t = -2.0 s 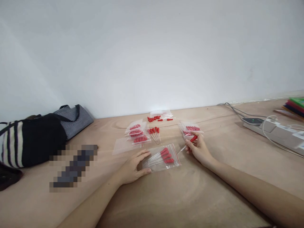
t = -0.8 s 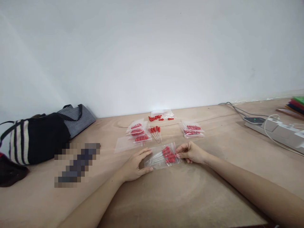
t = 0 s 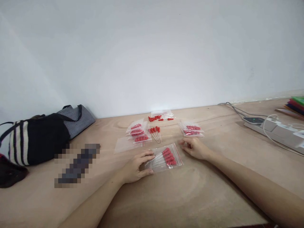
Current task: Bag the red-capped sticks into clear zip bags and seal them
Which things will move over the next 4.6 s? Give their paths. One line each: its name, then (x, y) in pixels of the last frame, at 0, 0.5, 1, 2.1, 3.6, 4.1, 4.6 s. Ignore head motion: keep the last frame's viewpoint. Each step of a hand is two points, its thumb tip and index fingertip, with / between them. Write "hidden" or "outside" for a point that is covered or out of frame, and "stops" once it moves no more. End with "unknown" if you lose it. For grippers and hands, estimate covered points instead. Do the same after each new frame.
clear zip bag of red-capped sticks: (164, 158) (187, 159) (174, 145) (171, 139) stops
left hand: (153, 173)/(157, 158) (170, 155)/(174, 152) (172, 157)/(171, 148) (166, 146)/(166, 149) (165, 145)/(166, 146) (167, 146)/(169, 146) (170, 146)/(172, 147)
right hand: (182, 149)/(178, 147) (206, 160)/(200, 159) (188, 148)/(189, 149) (182, 147)/(183, 149) (178, 147)/(176, 146) (176, 147)/(173, 146) (173, 148)/(172, 147)

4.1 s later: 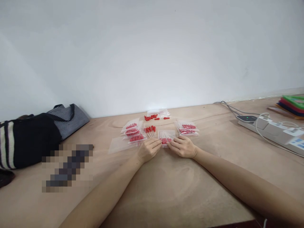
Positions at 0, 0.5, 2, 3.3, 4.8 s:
clear zip bag of red-capped sticks: (165, 139) (166, 138) (180, 127) (177, 127) (177, 127)
clear zip bag with red seal line: (119, 144) (119, 144) (119, 145) (143, 159) (142, 156)
left hand: (162, 146)/(164, 146) (164, 146)/(166, 147) (132, 150)/(131, 146) (157, 170)/(156, 151) (153, 167)/(151, 147)
right hand: (170, 147)/(168, 145) (168, 148)/(167, 147) (186, 132)/(185, 128) (164, 164)/(159, 161) (158, 130)/(157, 130)

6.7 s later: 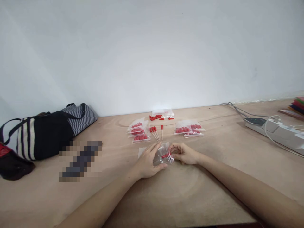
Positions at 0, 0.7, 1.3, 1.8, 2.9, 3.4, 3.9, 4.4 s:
red-capped stick: (162, 132) (162, 132) (163, 131) (183, 142) (154, 154) stops
red-capped stick: (157, 134) (157, 134) (157, 134) (157, 134) (157, 134) (157, 133) (175, 139) (184, 142)
red-capped stick: (155, 134) (155, 134) (155, 134) (155, 134) (155, 134) (154, 134) (173, 140) (175, 141)
red-capped stick: (153, 135) (153, 135) (153, 135) (153, 135) (153, 135) (153, 134) (167, 134) (167, 134)
left hand: (165, 166)/(161, 144) (155, 167)/(158, 154) (156, 168)/(159, 154) (155, 166)/(156, 149) (155, 166)/(156, 146) (153, 163)/(153, 146) stops
right hand: (170, 158)/(170, 155) (171, 141)/(169, 142) (162, 127)/(163, 125) (187, 133)/(189, 132) (168, 147)/(169, 144) (154, 135)/(157, 131) (171, 143)/(172, 139) (180, 143)/(181, 129)

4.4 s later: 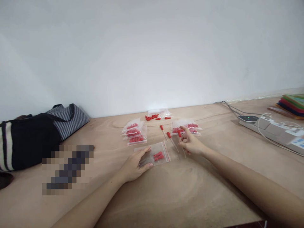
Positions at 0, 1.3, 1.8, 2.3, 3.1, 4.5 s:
red-capped stick: (182, 143) (156, 156) hidden hidden hidden hidden
red-capped stick: (172, 142) (172, 142) (172, 142) (175, 143) (160, 151) hidden
right hand: (178, 144)/(178, 129) (164, 152)/(165, 148) (169, 146)/(169, 144) (171, 137)/(169, 132) (168, 145)/(170, 144) (161, 128)/(161, 123)

